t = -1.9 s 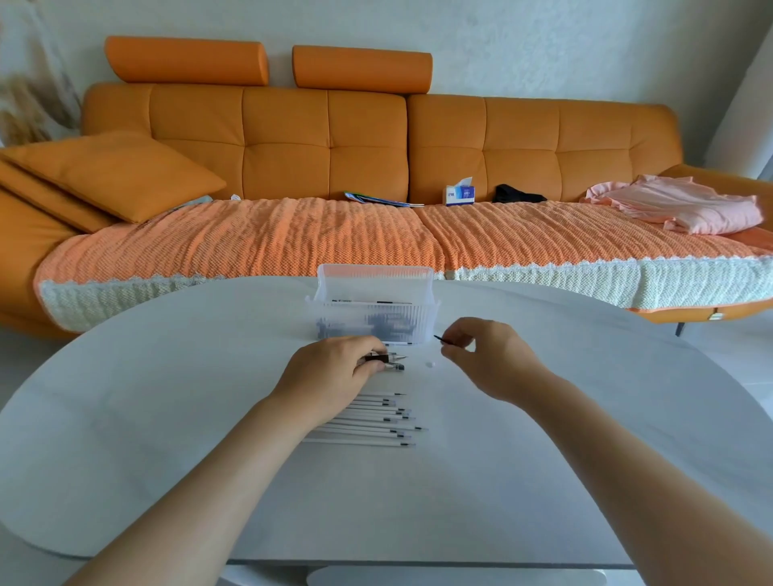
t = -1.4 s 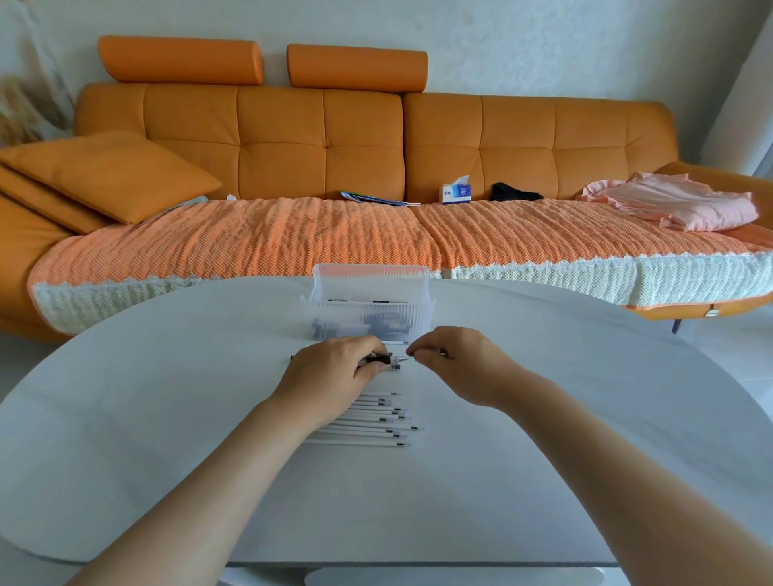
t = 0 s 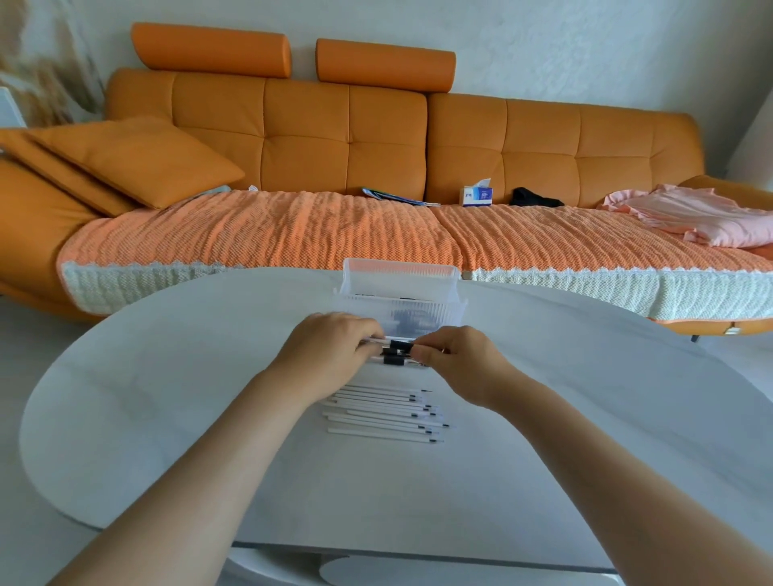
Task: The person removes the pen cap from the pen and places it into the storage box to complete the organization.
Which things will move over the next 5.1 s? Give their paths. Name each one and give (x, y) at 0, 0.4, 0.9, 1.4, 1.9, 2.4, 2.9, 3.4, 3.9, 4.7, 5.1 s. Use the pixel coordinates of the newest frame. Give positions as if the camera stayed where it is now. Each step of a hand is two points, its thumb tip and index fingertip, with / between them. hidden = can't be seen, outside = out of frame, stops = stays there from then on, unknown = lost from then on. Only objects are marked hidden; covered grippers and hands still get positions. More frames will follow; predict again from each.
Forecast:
clear gel pen with black grip: (386, 344) (395, 315) (393, 296) hidden hidden hidden hidden hidden hidden hidden hidden
clear pen cap with black clip: (422, 350) (435, 323) (423, 293) hidden hidden hidden hidden hidden hidden hidden hidden
white pen refill: hidden hidden hidden hidden (405, 389) (406, 390) (409, 374) (396, 369) (396, 367) (401, 358) (403, 363)
left hand: (382, 340)/(384, 335) (373, 321)/(374, 291) (372, 329)/(367, 280) (377, 326)/(373, 281) (408, 356)/(417, 353) (403, 378)/(405, 381) (400, 365)/(401, 370) (387, 360)/(389, 368) (387, 360)/(387, 367) (390, 352)/(398, 356) (396, 356)/(405, 360)
right hand: (414, 346)/(410, 358) (426, 319)/(409, 312) (427, 284)/(406, 292) (418, 297)/(401, 293) (468, 350)/(453, 342) (457, 361)/(449, 366) (460, 370)/(444, 373) (439, 378)/(433, 380) (440, 364)/(423, 369) (442, 358)/(434, 355) (432, 369)/(429, 365)

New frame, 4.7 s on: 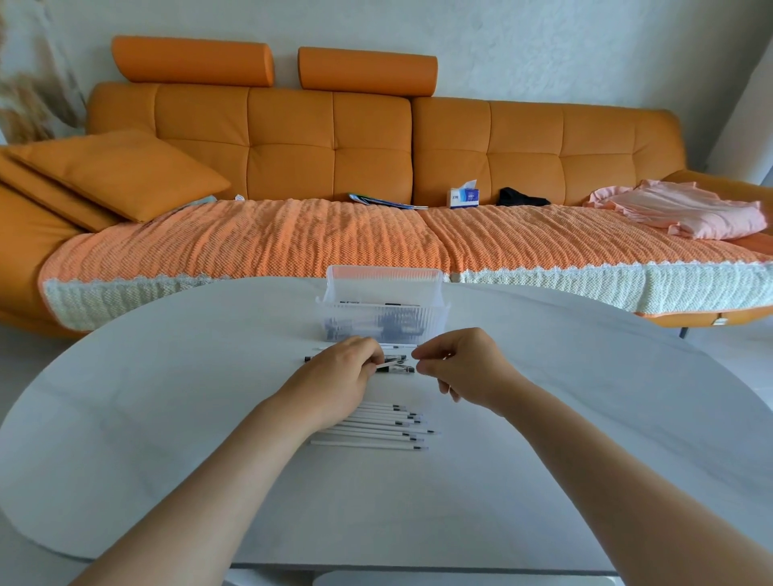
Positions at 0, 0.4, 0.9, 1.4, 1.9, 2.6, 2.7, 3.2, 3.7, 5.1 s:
clear pen cap with black clip: (403, 370) (403, 370) (403, 370) (403, 370) (401, 368) (399, 366) (398, 362) (419, 371) (413, 376) (422, 395)
white pen refill: (383, 365) (385, 370) (385, 372) (384, 376) (372, 388) hidden hidden hidden hidden hidden
left hand: (373, 360)/(380, 362) (378, 363)/(387, 366) (380, 366)/(387, 369) (376, 367)/(385, 368) (369, 376)/(375, 379) (364, 369)/(378, 359) (364, 362)/(374, 341) (384, 373)/(381, 369) (391, 376)/(387, 379) (388, 372)/(389, 368)
right hand: (424, 363)/(417, 360) (416, 374)/(412, 371) (411, 374)/(407, 372) (405, 377)/(407, 381) (384, 385)/(385, 375) (407, 358)/(401, 361) (408, 354)/(402, 358) (411, 369)/(398, 364) (409, 372)/(407, 386) (413, 369)/(407, 378)

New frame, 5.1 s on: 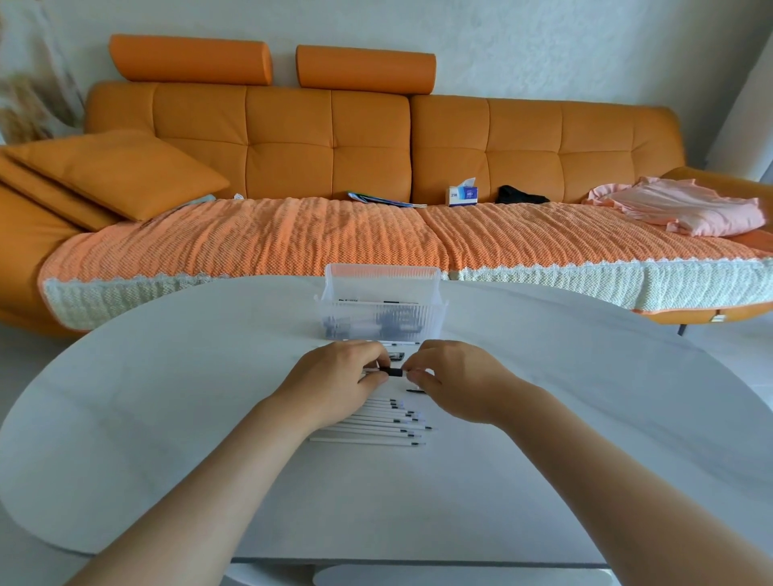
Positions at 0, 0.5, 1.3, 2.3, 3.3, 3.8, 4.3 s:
clear gel pen with black grip: (385, 371) (388, 370) (388, 363) (384, 370) (362, 361) (353, 371) (352, 375)
white pen refill: hidden hidden hidden hidden (388, 365) (377, 380) (377, 380)
small metal pen tip cone: hidden hidden hidden (399, 370) (411, 364) (428, 367) (415, 370)
left hand: (386, 369)/(387, 365) (390, 366)/(391, 361) (385, 356)/(381, 364) (383, 359)/(379, 376) (375, 363)/(375, 355) (364, 369)/(367, 363) (364, 376)/(365, 374)
right hand: (410, 366)/(405, 375) (403, 377)/(406, 364) (399, 362)/(400, 366) (397, 373)/(403, 365) (414, 359)/(410, 367) (429, 369)/(428, 366) (430, 364)/(412, 369)

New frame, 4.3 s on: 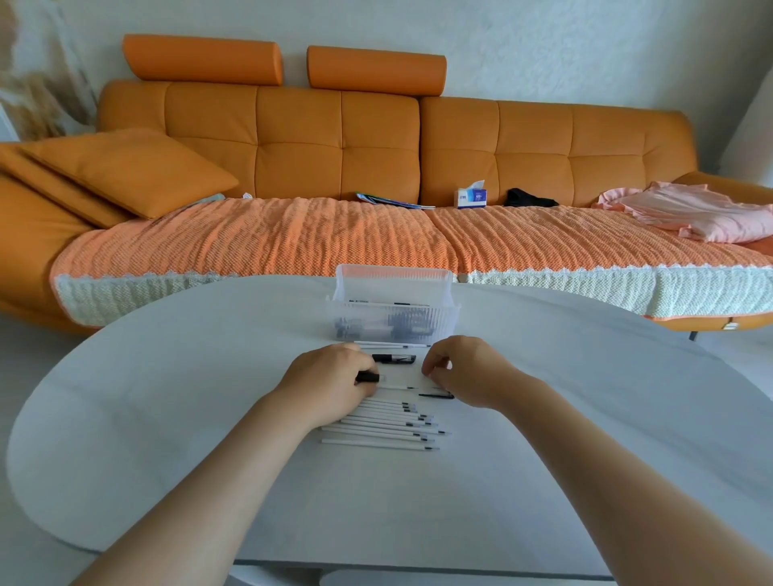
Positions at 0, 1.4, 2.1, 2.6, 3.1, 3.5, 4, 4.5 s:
clear gel pen with black grip: (365, 377) (345, 341) (364, 348) (369, 365) (378, 378) (362, 373) (390, 366) (404, 362)
white pen refill: (389, 348) (373, 344) (411, 345) (426, 361) (412, 375) (413, 370) (416, 363) (432, 359)
left hand: (377, 378)/(378, 377) (351, 340)/(356, 330) (379, 346)/(380, 342) (388, 361)/(399, 361) (396, 381)/(403, 375) (384, 373)/(390, 364) (420, 365)/(411, 359) (434, 357)/(427, 368)
right hand: (443, 368)/(425, 373) (397, 346)/(392, 348) (462, 351)/(437, 352) (466, 363)/(441, 359) (435, 375)/(417, 367) (446, 367)/(439, 366) (425, 369)/(418, 361) (437, 363)/(436, 365)

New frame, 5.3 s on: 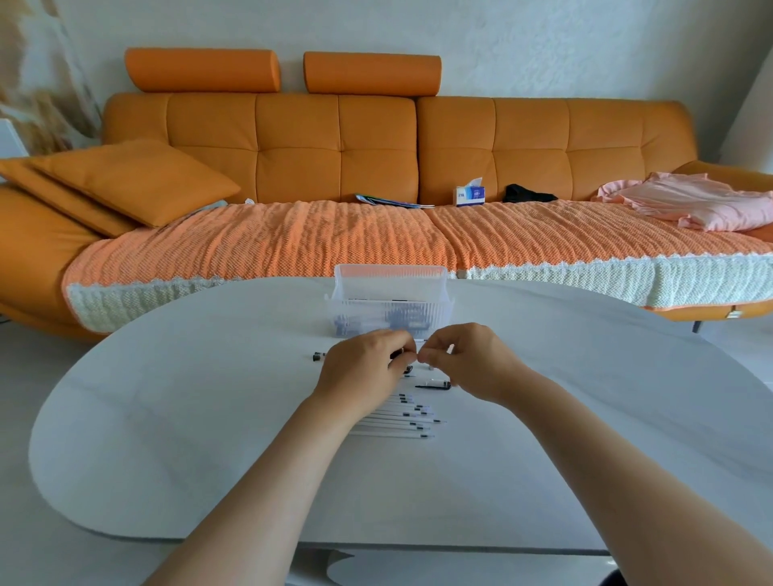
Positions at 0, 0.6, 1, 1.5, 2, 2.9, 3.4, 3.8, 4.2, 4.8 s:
small metal pen tip cone: (431, 365) (431, 365) (431, 365) (428, 354) (421, 361) (403, 365) (406, 368) (408, 365) (409, 365) (412, 360)
left hand: (414, 350)/(408, 356) (402, 355)/(400, 359) (405, 357)/(402, 361) (399, 358)/(396, 362) (402, 360)/(402, 364) (399, 365)/(396, 361) (404, 368)/(397, 362) stops
right hand: (421, 351)/(423, 361) (444, 374)/(446, 372) (449, 350)/(440, 356) (435, 353)/(427, 356) (424, 364)/(420, 358) (409, 362)/(405, 365) (407, 363)/(410, 369) (409, 361)/(413, 370) (411, 359)/(413, 366) (413, 359)/(412, 361)

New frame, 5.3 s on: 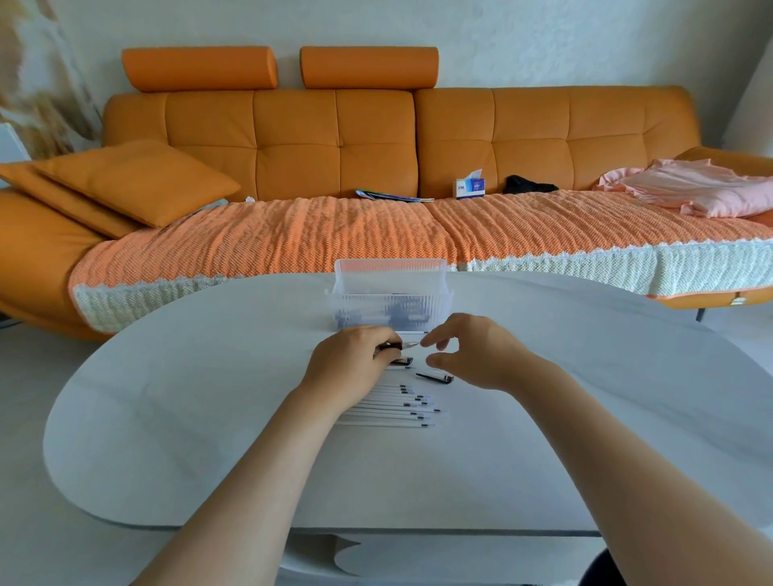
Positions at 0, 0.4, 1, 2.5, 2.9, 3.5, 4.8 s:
clear gel pen with black grip: (388, 346) (390, 346) (388, 351) (391, 300) (394, 290) hidden hidden
clear pen cap with black clip: (436, 377) (428, 377) (431, 348) (411, 301) (400, 280) hidden hidden
white pen refill: hidden hidden hidden (350, 367) (350, 367) (350, 367) (400, 359)
left hand: (398, 346)/(400, 347) (399, 348)/(403, 349) (398, 351)/(400, 351) (348, 299)/(336, 274) (369, 323)/(357, 280) (378, 323)/(371, 281) (395, 350)/(395, 354)
right hand: (425, 357)/(420, 343) (424, 376)/(424, 371) (425, 353)/(424, 346) (421, 302)/(413, 295) (415, 278)/(404, 283) (405, 293)/(401, 301) (433, 360)/(428, 363)

